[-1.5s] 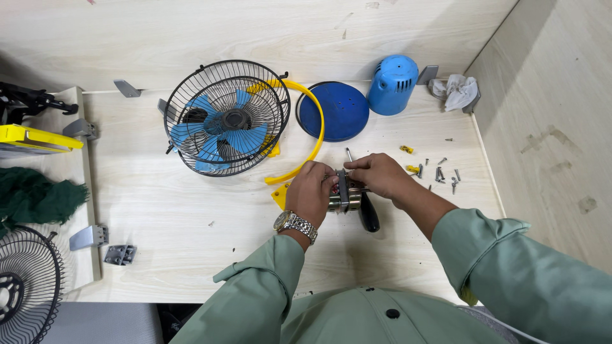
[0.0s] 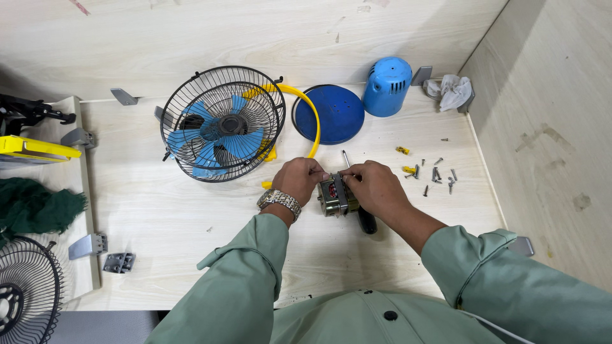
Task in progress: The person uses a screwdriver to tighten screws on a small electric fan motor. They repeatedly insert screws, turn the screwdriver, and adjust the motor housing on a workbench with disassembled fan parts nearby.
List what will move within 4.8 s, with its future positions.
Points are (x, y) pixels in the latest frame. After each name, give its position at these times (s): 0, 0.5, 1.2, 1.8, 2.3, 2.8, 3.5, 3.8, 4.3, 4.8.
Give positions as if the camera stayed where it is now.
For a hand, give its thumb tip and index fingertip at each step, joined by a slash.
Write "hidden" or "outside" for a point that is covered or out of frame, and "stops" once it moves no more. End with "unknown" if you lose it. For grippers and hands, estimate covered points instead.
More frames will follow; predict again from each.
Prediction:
left hand: (328, 176)/(321, 178) (324, 175)/(319, 177) (324, 174)/(319, 175) (325, 175)/(318, 178) (323, 172)/(317, 175) (327, 171)/(321, 174) (329, 175)/(324, 177) (330, 179)/(324, 181) (322, 182)/(319, 185) (311, 180)/(310, 180)

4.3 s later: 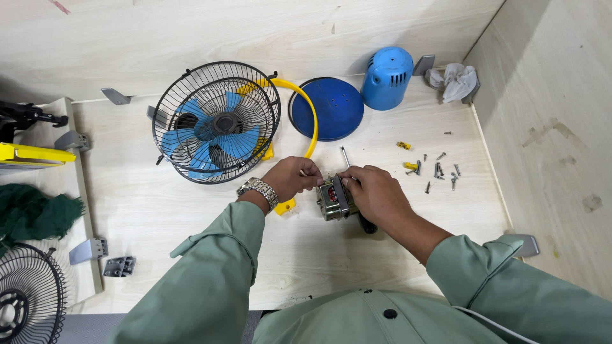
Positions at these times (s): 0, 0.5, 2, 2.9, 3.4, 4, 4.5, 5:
small metal fan motor: (337, 198) (340, 199) (338, 185) stops
left hand: (322, 182)/(319, 184) (311, 181)/(309, 180) (341, 201)/(341, 171) (343, 201)/(344, 177) (341, 203)/(343, 178) (341, 201)/(341, 174) (340, 201)/(337, 166) (340, 202)/(337, 176)

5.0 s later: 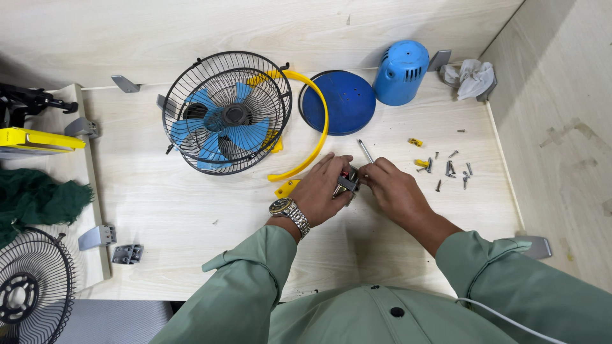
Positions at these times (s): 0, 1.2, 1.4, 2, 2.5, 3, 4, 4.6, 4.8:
small metal fan motor: (347, 182) (348, 181) (348, 178) (351, 177) (349, 179) (347, 195) stops
black-handled screwdriver: (368, 156) (368, 156) (368, 156) (368, 156) (384, 180) (387, 178) (408, 175) stops
left hand: (349, 196)/(347, 170) (351, 196)/(347, 172) (351, 191)/(345, 170) (354, 191)/(346, 168) (363, 189)/(349, 163) (355, 185)/(346, 163) (334, 175)/(331, 175) stops
right hand: (365, 181)/(359, 173) (369, 166)/(370, 162) (372, 188)/(364, 172) (377, 182)/(366, 169) (385, 177)/(379, 172) (400, 197)/(397, 174) (427, 182)/(418, 169) stops

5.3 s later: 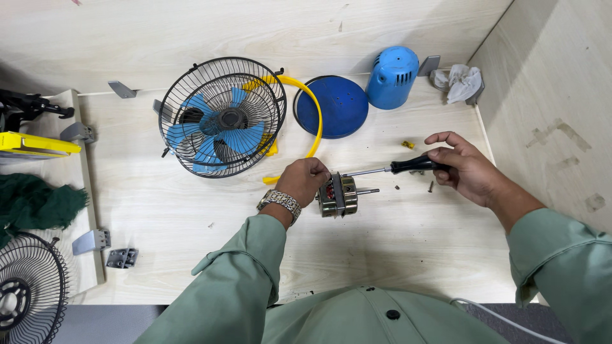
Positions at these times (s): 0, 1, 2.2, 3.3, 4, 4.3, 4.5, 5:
right hand: (433, 153)/(426, 146) (435, 141)/(424, 138) (445, 146)/(433, 134) (440, 149)/(424, 147) (444, 149)/(437, 131) (442, 148)/(426, 140) (443, 143)/(428, 134) (443, 142)/(426, 134)

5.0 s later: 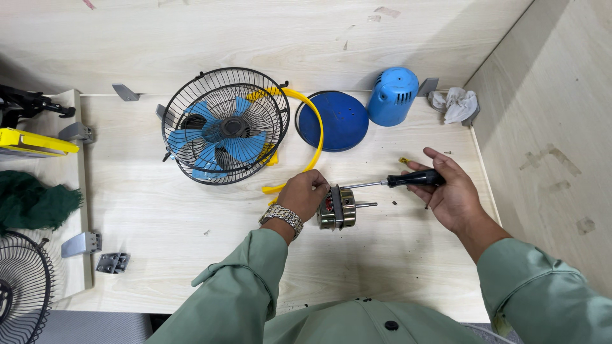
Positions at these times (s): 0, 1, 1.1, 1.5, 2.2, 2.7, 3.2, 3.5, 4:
right hand: (440, 162)/(424, 153) (430, 164)/(419, 162) (430, 165)/(418, 165) (434, 163)/(422, 161) (445, 168)/(431, 156) (442, 170)/(427, 156) (437, 171)/(422, 163) (438, 173)/(426, 169) (436, 164)/(420, 164)

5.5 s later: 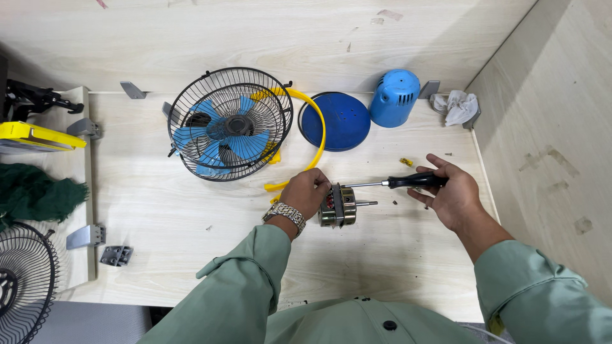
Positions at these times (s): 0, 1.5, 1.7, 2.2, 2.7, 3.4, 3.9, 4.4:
right hand: (442, 169)/(424, 158) (448, 161)/(432, 145) (436, 152)/(423, 158) (437, 157)/(425, 154) (433, 158)/(424, 162) (440, 173)/(422, 162) (432, 172)/(418, 168) (437, 176)/(418, 170)

